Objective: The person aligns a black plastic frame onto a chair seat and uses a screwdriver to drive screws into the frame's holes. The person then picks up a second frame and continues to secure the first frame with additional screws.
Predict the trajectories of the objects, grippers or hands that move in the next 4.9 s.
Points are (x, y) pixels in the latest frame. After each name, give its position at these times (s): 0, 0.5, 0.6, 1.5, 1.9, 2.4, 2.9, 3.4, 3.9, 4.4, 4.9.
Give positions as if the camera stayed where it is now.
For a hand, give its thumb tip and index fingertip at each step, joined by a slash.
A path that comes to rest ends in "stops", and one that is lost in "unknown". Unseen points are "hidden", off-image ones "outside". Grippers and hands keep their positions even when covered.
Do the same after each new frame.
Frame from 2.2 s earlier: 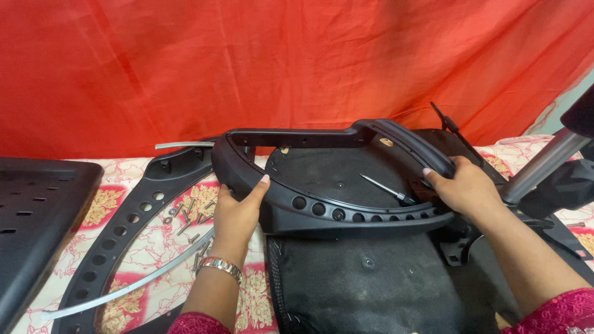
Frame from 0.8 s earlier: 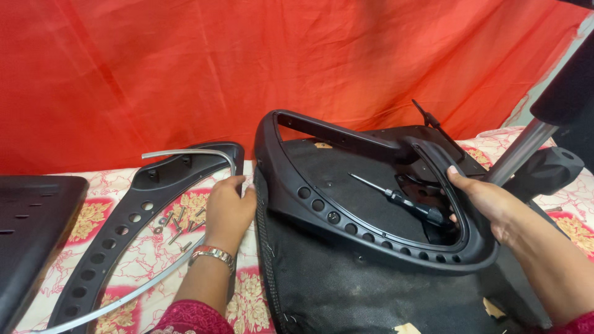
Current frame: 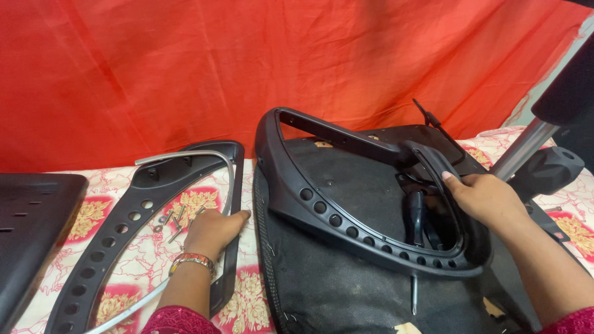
black plastic armrest frame with holes: (343, 227) (342, 232) (342, 232) (342, 232) (342, 232) (342, 232) (342, 232) (342, 232) (342, 232) (342, 232) (362, 242)
black plastic armrest frame with holes: (115, 236) (115, 236) (115, 236) (112, 240) (119, 231) (143, 225) (174, 208) (216, 164) (266, 116) (257, 107) (259, 86)
curved silver trim strip: (212, 236) (256, 168) (290, 173) (385, 179) (376, 177) (370, 164) (361, 172) stops
left hand: (248, 213)/(224, 225) (270, 171)/(278, 162) (299, 180)/(310, 172) (237, 229)/(229, 222) (230, 210)/(230, 197) (239, 197)/(243, 177) (313, 191)/(301, 160) (374, 204)/(365, 171) (295, 146)/(296, 131) (210, 190)/(218, 184) (301, 159)/(271, 165)
right hand: (447, 175)/(463, 192) (393, 158)/(392, 159) (382, 150)/(365, 162) (421, 172)/(413, 175) (401, 173)/(414, 188) (386, 185)/(392, 177) (342, 166)/(324, 167) (362, 155)/(353, 162) (401, 143)/(414, 151) (419, 130)/(429, 137) (430, 118)/(441, 126)

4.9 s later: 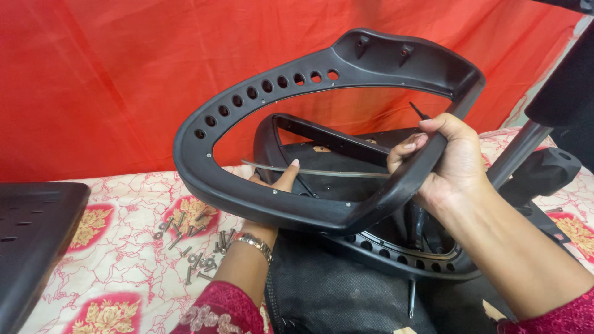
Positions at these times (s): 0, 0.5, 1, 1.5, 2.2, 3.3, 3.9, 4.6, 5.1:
black plastic armrest frame with holes: (358, 245) (362, 250) (369, 253) (348, 250) (231, 287) (155, 245) (154, 235) (152, 230) (176, 215)
black plastic armrest frame with holes: (251, 94) (255, 96) (256, 100) (257, 96) (245, 71) (270, 122) (271, 148) (269, 156) (274, 155)
curved silver trim strip: (357, 174) (373, 245) (382, 245) (388, 232) (262, 279) (148, 222) (144, 214) (127, 222) (81, 238)
left hand: (297, 163)/(268, 170) (274, 164)/(267, 175) (295, 169)/(286, 180) (275, 170)/(271, 178) (156, 194)/(163, 195) (61, 239)/(80, 233) (56, 236)/(75, 236) (80, 223)/outside (173, 190)/(145, 189)
right hand: (422, 122)/(433, 129) (424, 125)/(433, 131) (424, 126)/(434, 134) (427, 125)/(438, 133) (452, 111)/(460, 121) (441, 152)/(448, 157) (430, 163)/(440, 169) (425, 167)/(437, 174) (429, 169)/(441, 174)

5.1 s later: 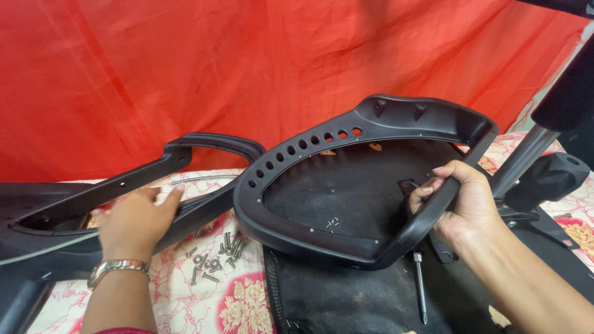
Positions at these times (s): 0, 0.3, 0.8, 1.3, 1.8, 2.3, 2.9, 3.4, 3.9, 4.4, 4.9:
black plastic armrest frame with holes: (184, 215) (143, 233) (133, 248) (149, 255) (154, 254) (163, 250) stops
black plastic armrest frame with holes: (280, 157) (282, 157) (281, 153) (272, 170) (265, 195) (260, 208) (254, 212) (254, 212) (254, 212) (267, 218) (288, 212)
curved silver trim strip: (93, 236) (116, 235) (124, 262) (151, 262) (154, 259) (168, 240) stops
black-handled screwdriver: (417, 256) (417, 256) (417, 256) (417, 256) (417, 256) (417, 256) (417, 256) (416, 247) (427, 185) (372, 181) (345, 182)
left hand: (181, 190)/(155, 189) (231, 213)/(199, 213) (215, 204)/(186, 207) (216, 221)/(193, 222) (218, 198)/(198, 195) (265, 195)/(257, 191) (253, 204)/(248, 199) (254, 202)/(246, 198) (254, 200)/(259, 218) (267, 208)/(250, 223) (289, 195)/(296, 203)
right hand: (435, 170)/(447, 176) (437, 171)/(450, 176) (437, 165)/(451, 168) (425, 173)/(438, 181) (405, 188)/(413, 193) (388, 182)/(390, 193) (401, 169)/(400, 191) (406, 201)/(418, 206) (451, 146)/(434, 162) (394, 146)/(397, 158) (369, 151)/(374, 155)

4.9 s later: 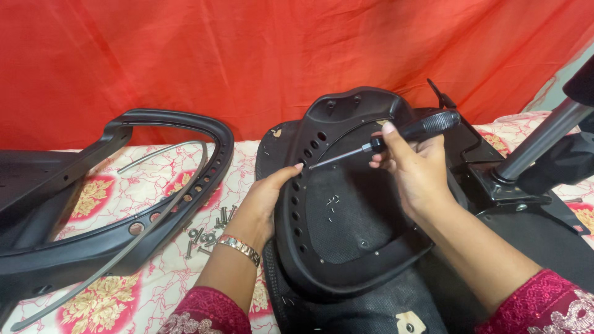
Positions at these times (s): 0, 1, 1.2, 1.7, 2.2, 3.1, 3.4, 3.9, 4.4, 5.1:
black-handled screwdriver: (385, 142) (344, 122) (341, 121) (331, 118) (320, 120) (324, 122) (327, 118) (324, 115) (332, 116) (330, 116)
right hand: (388, 122)/(392, 127) (337, 126)/(359, 87) (337, 133)/(350, 102) (321, 128)/(334, 108) (314, 123)/(323, 106) (329, 125)/(336, 94) (319, 128)/(328, 107) (314, 128)/(324, 106) (325, 128)/(336, 108) (326, 125)/(337, 94)

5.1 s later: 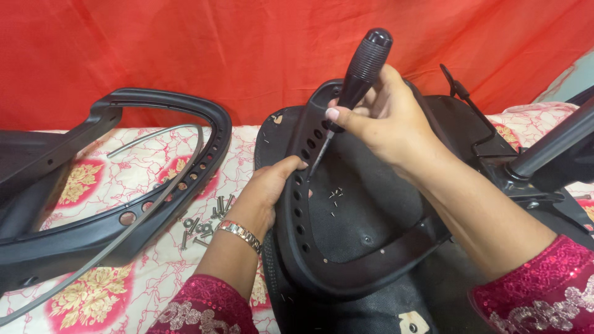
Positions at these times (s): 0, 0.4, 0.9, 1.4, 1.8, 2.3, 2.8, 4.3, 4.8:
black-handled screwdriver: (347, 100) (344, 100) (345, 101) (348, 103) (356, 103) (354, 105) (359, 108) (380, 114) (410, 124)
small silver screw: (308, 179) (309, 178) (309, 179) (310, 180) (308, 178) (308, 179) (308, 178) (309, 179) (335, 176)
left hand: (303, 164)/(307, 174) (303, 162)/(305, 173) (302, 163)/(306, 174) (303, 164)/(307, 174) (302, 163)/(307, 173) (301, 163)/(306, 173) (301, 162)/(306, 173) (301, 161)/(305, 174) (299, 163)/(284, 184)
right hand: (333, 112)/(346, 79) (330, 116)/(340, 94) (332, 119)/(339, 94) (337, 119)/(341, 96) (343, 120)/(348, 96) (347, 118)/(350, 95) (343, 122)/(348, 97) (369, 118)/(378, 95) (402, 119)/(412, 107)

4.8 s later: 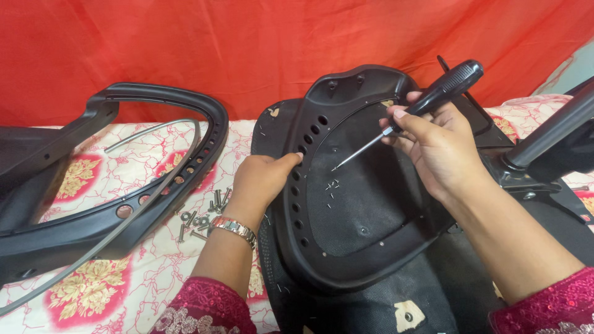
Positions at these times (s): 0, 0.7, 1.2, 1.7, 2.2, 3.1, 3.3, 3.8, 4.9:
black plastic armrest frame with holes: (294, 178) (297, 178) (297, 178) (297, 178) (299, 173) (306, 178) (307, 186) stops
black-handled screwdriver: (408, 115) (412, 115) (433, 116) (441, 119) (442, 98) (413, 83) (402, 85) (393, 83) (377, 73)
small silver screw: (333, 169) (333, 168) (337, 184) (351, 197) stops
left hand: (297, 157)/(282, 178) (334, 177)/(329, 167) (333, 189)/(332, 179) (338, 203)/(322, 164) (319, 139)/(291, 127) (315, 131)/(317, 136) (313, 136)/(315, 142) stops
right hand: (401, 110)/(410, 98) (404, 111)/(414, 98) (424, 112)/(436, 99) (433, 116)/(446, 103) (437, 90)/(443, 86) (424, 63)/(419, 68) (408, 67)/(406, 71) (379, 74)/(395, 66) (367, 82)/(378, 58)

